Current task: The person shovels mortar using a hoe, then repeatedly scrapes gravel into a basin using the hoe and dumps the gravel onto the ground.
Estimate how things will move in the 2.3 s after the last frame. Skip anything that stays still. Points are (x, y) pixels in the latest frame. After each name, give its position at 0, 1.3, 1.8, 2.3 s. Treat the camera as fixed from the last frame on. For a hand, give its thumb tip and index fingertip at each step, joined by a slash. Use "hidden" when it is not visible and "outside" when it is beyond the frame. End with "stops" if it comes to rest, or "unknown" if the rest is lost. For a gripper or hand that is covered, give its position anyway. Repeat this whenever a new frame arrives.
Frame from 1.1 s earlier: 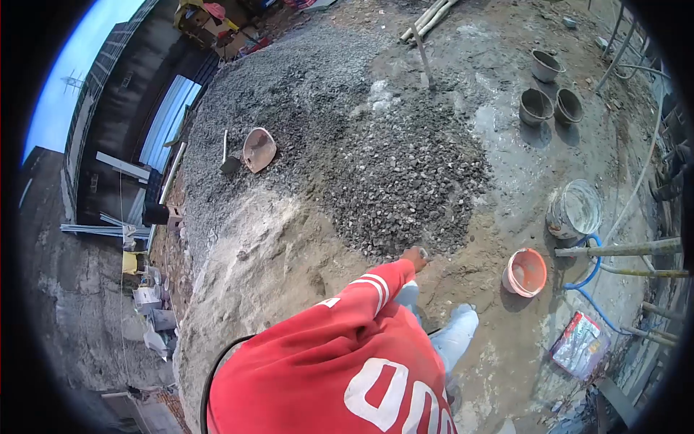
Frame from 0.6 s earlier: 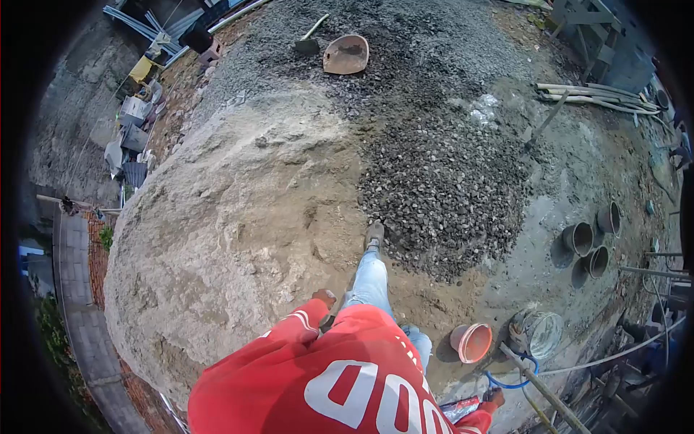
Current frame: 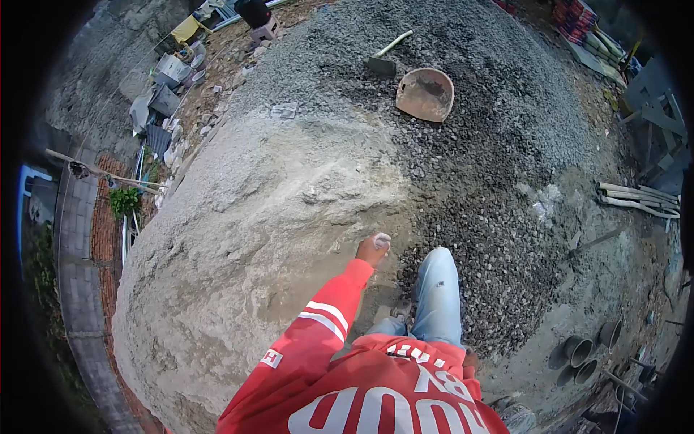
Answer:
hoe with pale wooden handle: (384, 52) (384, 52) (379, 52) (398, 44)
left hand: (388, 245)/(388, 241) (373, 70)/(362, 71) (361, 59)/(353, 62) (389, 56)/(384, 63)
right hand: (461, 346)/(462, 345) (393, 50)/(395, 48) (383, 60)/(382, 60) (407, 45)/(407, 46)

